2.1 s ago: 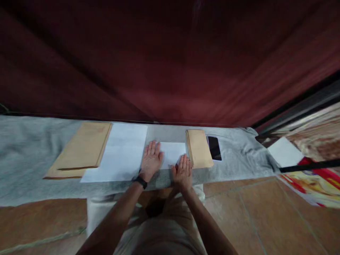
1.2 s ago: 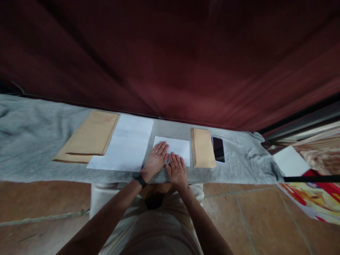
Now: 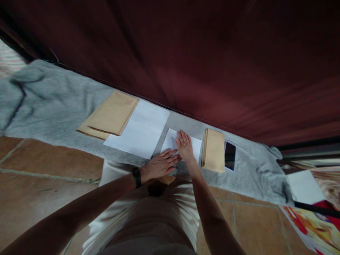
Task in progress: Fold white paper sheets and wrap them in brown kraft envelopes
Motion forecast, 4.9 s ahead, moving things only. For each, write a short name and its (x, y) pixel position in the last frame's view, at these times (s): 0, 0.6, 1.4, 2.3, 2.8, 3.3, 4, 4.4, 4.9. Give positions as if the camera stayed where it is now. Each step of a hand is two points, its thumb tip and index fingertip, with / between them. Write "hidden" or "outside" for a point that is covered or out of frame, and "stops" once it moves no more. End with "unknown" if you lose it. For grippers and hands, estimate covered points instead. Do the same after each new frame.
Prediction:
folded white paper sheet: (182, 147) (181, 146) (182, 145) (183, 145) (184, 146) (183, 146) (190, 142) (195, 142) (178, 156)
left hand: (175, 169)/(182, 161) (176, 168)/(182, 159) (174, 167)/(176, 152) (175, 169)/(181, 158) (172, 158)/(171, 147) (188, 141)/(190, 135) (192, 132)/(191, 133) (185, 143)/(187, 144) (160, 166)/(177, 165)
right hand: (177, 140)/(178, 133) (184, 149)/(191, 141) (183, 169)/(194, 160) (179, 168)/(183, 158) (186, 172)/(195, 162) (186, 171)/(196, 162) (197, 170)/(209, 162) (204, 159)/(213, 150) (190, 180)/(184, 168)

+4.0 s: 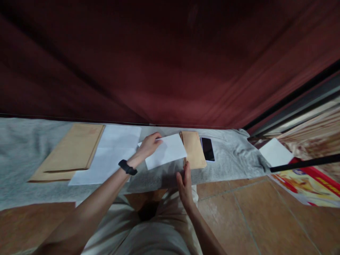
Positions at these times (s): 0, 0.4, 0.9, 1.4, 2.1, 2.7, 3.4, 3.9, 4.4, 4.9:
folded white paper sheet: (164, 151) (166, 149) (157, 168) (159, 161) (159, 160) (159, 159) (159, 158) (159, 157) stops
left hand: (162, 141)/(162, 141) (155, 153)/(158, 154) (141, 185)/(158, 177) (141, 178)/(156, 171) (149, 177)/(150, 177) (149, 164)/(147, 167) (147, 164)/(148, 160) (147, 158)/(148, 156) (148, 154)/(148, 152) (148, 153)/(149, 151)
right hand: (179, 175)/(188, 163) (180, 162)/(186, 151) (177, 187)/(166, 177) (174, 178)/(165, 170) (170, 177)/(167, 175) (171, 165)/(171, 165) (171, 163)/(172, 164) (170, 158)/(172, 159) (171, 154)/(173, 156) (172, 152)/(174, 149)

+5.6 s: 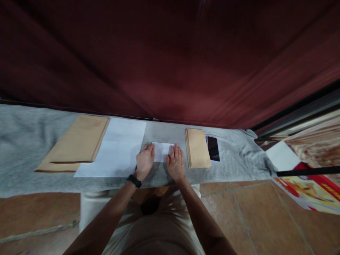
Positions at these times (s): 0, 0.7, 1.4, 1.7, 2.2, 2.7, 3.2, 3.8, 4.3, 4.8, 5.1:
left hand: (153, 149)/(154, 147) (162, 157)/(162, 146) (155, 158)/(157, 146) (158, 157)/(157, 146) (157, 156)/(154, 145) (168, 159)/(168, 149) (160, 156)/(157, 145) (160, 157)/(157, 146) (155, 161)/(155, 150) (155, 157)/(150, 148) (159, 153)/(158, 147)
right hand: (167, 157)/(172, 147) (169, 157)/(172, 147) (155, 155)/(158, 146) (162, 155)/(166, 146) (173, 158)/(177, 149) (173, 158)/(177, 149) (174, 158)/(177, 149) (166, 155)/(169, 146) (171, 159)/(176, 150) (172, 160)/(176, 150) (168, 163)/(167, 152)

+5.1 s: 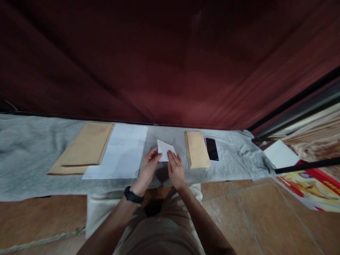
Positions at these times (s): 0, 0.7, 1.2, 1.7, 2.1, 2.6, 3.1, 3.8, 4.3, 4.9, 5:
left hand: (161, 153)/(160, 148) (156, 158)/(154, 145) (155, 157)/(154, 146) (168, 162)/(168, 153) (165, 161)/(164, 151) (163, 162)/(161, 151) (162, 162)/(163, 152) (156, 166)/(156, 155) (164, 179)/(164, 169) stops
right hand: (169, 163)/(168, 153) (172, 166)/(170, 167) (170, 161)/(167, 153) (169, 162)/(167, 153) (169, 161)/(170, 152) (174, 161)/(177, 152) (166, 162)/(167, 154) (175, 163)/(176, 153) (165, 169)/(161, 161) (156, 157)/(154, 151) (156, 158)/(154, 151)

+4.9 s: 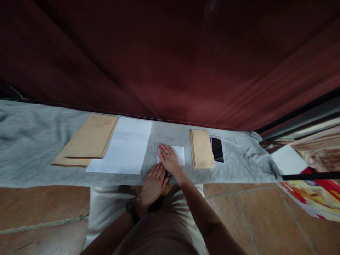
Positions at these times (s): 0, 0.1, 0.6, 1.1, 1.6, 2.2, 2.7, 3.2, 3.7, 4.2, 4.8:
left hand: (167, 177)/(167, 167) (167, 177)/(167, 167) (167, 177)/(167, 166) (166, 177)/(165, 164) (179, 166)/(184, 158) (180, 158)/(182, 149) (169, 159)/(169, 149) (163, 162)/(163, 151) (160, 164)/(161, 152) (164, 169)/(169, 161) (162, 171)/(169, 163)
right hand: (159, 154)/(158, 148) (160, 155)/(158, 148) (172, 167)/(173, 157) (179, 173)/(181, 161) (181, 174)/(180, 164) (182, 173)/(181, 163) (182, 173)/(181, 163) (168, 171)/(167, 162) (178, 172)/(181, 161) (171, 171)/(171, 160) (176, 174)/(180, 162)

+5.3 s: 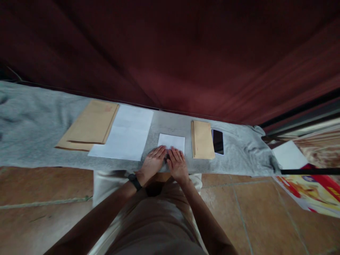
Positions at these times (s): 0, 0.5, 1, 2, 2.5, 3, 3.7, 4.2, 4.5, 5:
left hand: (161, 159)/(167, 152) (160, 157)/(164, 149) (158, 154)/(162, 146) (164, 150)/(165, 144) (162, 147)/(159, 150) (161, 144)/(160, 144) (163, 143)/(164, 137) (169, 147)/(168, 136) (165, 146)/(164, 136) (163, 148)/(160, 137)
right hand: (169, 160)/(169, 150) (176, 161)/(180, 150) (177, 161)/(181, 150) (185, 152)/(180, 148) (186, 141)/(183, 137) (175, 147)/(174, 138) (169, 148)/(171, 139) (172, 147)/(173, 137) (173, 147)/(178, 138) (176, 151)/(182, 141)

